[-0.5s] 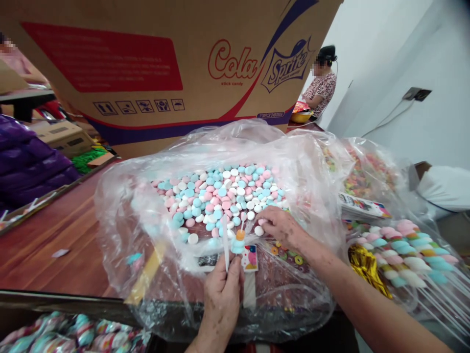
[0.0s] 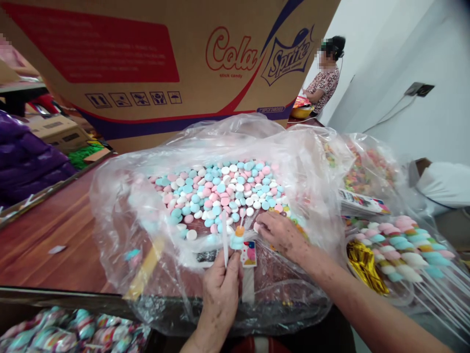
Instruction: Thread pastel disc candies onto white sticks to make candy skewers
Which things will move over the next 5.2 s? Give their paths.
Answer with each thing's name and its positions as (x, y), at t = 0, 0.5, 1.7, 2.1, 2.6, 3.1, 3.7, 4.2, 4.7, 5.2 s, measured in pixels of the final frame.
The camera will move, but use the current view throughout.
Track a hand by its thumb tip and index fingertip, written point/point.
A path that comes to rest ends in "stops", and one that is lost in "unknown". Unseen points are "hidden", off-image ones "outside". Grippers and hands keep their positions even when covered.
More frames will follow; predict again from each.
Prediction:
candy skewer with blue and pink discs: (237, 240) (242, 240) (249, 240) (250, 241) (251, 242) (251, 242) (251, 243) (253, 243) (254, 244) (248, 245)
bunch of white sticks: (225, 243) (231, 242) (241, 241) (242, 241) (242, 243) (243, 243) (243, 243) (245, 244) (245, 243) (240, 243)
pink and white disc candy pair: (257, 227) (258, 223) (262, 212) (267, 208) (268, 209) (267, 212) (264, 216) (265, 218) (265, 223) (254, 235)
left hand: (237, 253)/(240, 269) (241, 253)/(244, 267) (246, 255)/(247, 271) (247, 253)/(247, 273) (247, 254)/(247, 272) (247, 255)/(248, 271) (247, 255)/(249, 271) (249, 256)/(250, 271) (249, 256)/(249, 271) (247, 254)/(247, 268)
right hand: (259, 225)/(258, 230) (261, 224)/(259, 225) (266, 217)/(257, 210) (268, 209)/(269, 205) (269, 210)/(268, 204) (268, 212)/(266, 209) (269, 219)/(259, 216) (272, 222)/(259, 215) (271, 226)/(259, 220) (261, 242)/(245, 229)

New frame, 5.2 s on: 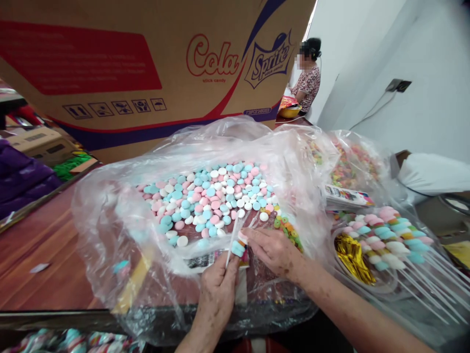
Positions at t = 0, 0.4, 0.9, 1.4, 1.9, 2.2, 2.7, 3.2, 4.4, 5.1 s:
pink and white disc candy pair: (243, 237) (241, 230) (243, 230) (245, 230) (246, 232) (249, 235) (253, 235) (252, 236) (238, 233) (245, 233)
green ring candy: hidden hidden hidden hidden (256, 220) (260, 222) (261, 220) (257, 228) (239, 225) (248, 226)
right hand: (250, 244)/(234, 232) (279, 217)/(274, 221) (277, 218)/(273, 219) (275, 221)/(271, 222) (263, 227)/(255, 220) (259, 228)/(256, 218) (264, 225)/(258, 217) (262, 230)/(255, 226) unknown

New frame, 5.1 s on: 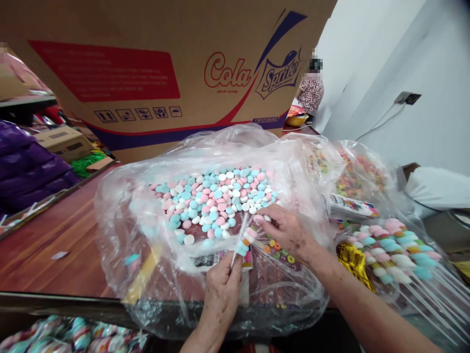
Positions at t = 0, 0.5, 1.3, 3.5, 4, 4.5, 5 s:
candy skewer with blue and pink discs: (245, 244) (245, 244) (249, 245) (351, 227) (406, 235) hidden hidden
bunch of white sticks: (237, 245) (238, 245) (241, 246) hidden hidden (228, 238) (231, 245)
pink and white disc candy pair: (250, 235) (251, 235) (254, 237) (356, 220) hidden hidden hidden
green ring candy: (253, 228) (254, 229) (258, 230) (360, 211) hidden hidden hidden
pink and white disc candy pair: (259, 219) (258, 222) (264, 221) (364, 202) hidden hidden hidden
right hand: (261, 220)/(255, 220) (263, 227)/(254, 226) (267, 222)/(261, 215) (351, 232)/(343, 206) (416, 235)/(405, 222) (321, 246)/(309, 234) (238, 240)/(244, 249)

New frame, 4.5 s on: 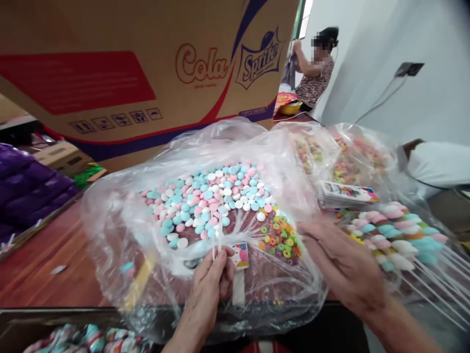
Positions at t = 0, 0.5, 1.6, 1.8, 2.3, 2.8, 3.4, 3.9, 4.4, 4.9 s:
bunch of white sticks: (217, 240) (221, 247) (193, 249) (195, 247) (210, 243) (217, 243) (217, 245) (227, 248) (234, 249) (234, 249)
candy skewer with white discs: hidden hidden (210, 236) (211, 234) (225, 240) (222, 241) (224, 244) (243, 245) (248, 243) (249, 243)
left hand: (227, 248)/(232, 255) (229, 256)/(235, 286) (209, 253)/(214, 269) (210, 252)/(217, 270) (224, 254)/(227, 266) (231, 252)/(233, 269) (233, 256)/(234, 270) (237, 257)/(241, 269) (240, 258)/(245, 268) (240, 259)/(245, 269)
right hand: (309, 242)/(296, 230) (226, 241)/(233, 250) (242, 216)/(240, 223) (258, 209)/(249, 211) (274, 229)/(270, 231) (267, 215)/(265, 218) (257, 225)/(256, 224) (254, 221)/(256, 216) stops

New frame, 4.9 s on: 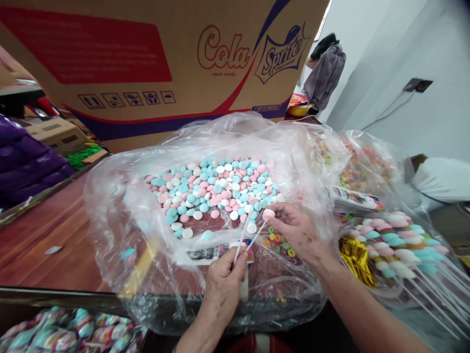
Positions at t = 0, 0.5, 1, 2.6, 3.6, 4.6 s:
candy skewer with white discs: (255, 238) (255, 240) (253, 240) (245, 243) (247, 243) (256, 245)
pale disc candy pair: (269, 215) (269, 215) (265, 218) (247, 237) (249, 239) (256, 244)
left hand: (246, 253)/(250, 264) (246, 254)/(251, 262) (245, 254)/(249, 267) (242, 251)/(245, 254) (243, 253)/(247, 259) (249, 258)/(254, 260)
right hand: (267, 216)/(267, 215) (269, 217)/(269, 214) (268, 223)/(266, 221) (275, 230)/(272, 233) (282, 236)/(280, 241) (274, 229)/(269, 222)

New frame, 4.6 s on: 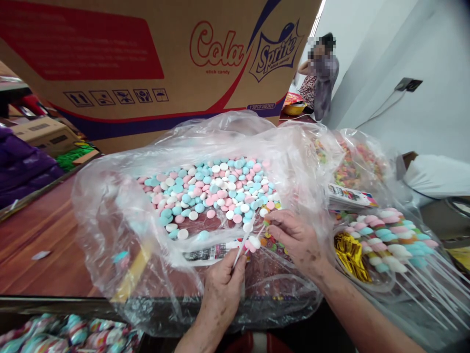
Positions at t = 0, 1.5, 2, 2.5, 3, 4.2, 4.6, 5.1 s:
bunch of white sticks: (240, 249) (220, 238) (221, 239) (223, 239) (224, 239) (235, 242) (234, 242) (225, 238)
candy skewer with white discs: (252, 244) (237, 237) (238, 237) (239, 237) (240, 238) (246, 241) (245, 241) (238, 239)
pale disc candy pair: (253, 243) (237, 235) (238, 235) (240, 235) (240, 237) (246, 241) (245, 241) (237, 241)
yellow-green ring candy: (266, 222) (240, 227) (241, 227) (242, 227) (243, 229) (250, 232) (249, 232) (240, 234)
white disc candy pair: hidden hidden (264, 214) (261, 216) (257, 219) (258, 214) (254, 219) (243, 226)
left hand: (245, 258)/(251, 259) (233, 250)/(236, 256) (234, 251)/(236, 254) (235, 251)/(238, 256) (236, 250)/(238, 262) (241, 255)/(245, 258) (240, 253)/(244, 261) (236, 250)/(239, 260)
right hand: (270, 228)/(265, 221) (256, 232)/(254, 234) (267, 211)/(265, 215) (269, 220)/(260, 218) (262, 223)/(255, 223) (262, 216)/(252, 207) (259, 224)/(247, 214) (261, 217)/(250, 206)

